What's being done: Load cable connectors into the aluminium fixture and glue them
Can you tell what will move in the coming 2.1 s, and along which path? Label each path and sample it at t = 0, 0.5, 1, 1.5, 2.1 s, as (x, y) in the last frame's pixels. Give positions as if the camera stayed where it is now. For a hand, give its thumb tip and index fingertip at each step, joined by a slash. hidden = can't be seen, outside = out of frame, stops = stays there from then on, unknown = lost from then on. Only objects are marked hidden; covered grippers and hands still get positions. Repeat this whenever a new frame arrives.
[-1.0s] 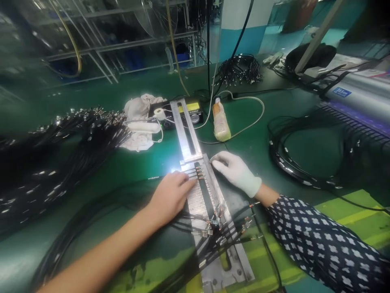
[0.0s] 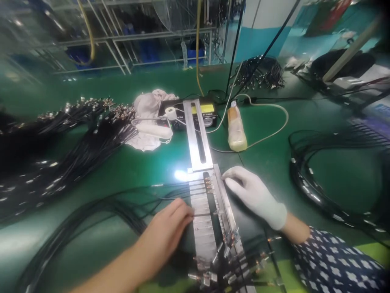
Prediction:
black cable with metal connector: (201, 215) (198, 198) stops
black cable with metal connector: hidden hidden hidden (183, 263) (201, 204)
left hand: (188, 216)/(192, 220) (183, 200)/(190, 199) (174, 208)/(192, 199) (173, 246)/(177, 256) (190, 203)/(204, 202)
right hand: (227, 180)/(224, 183) (228, 178)/(224, 182) (231, 190)/(226, 191) stops

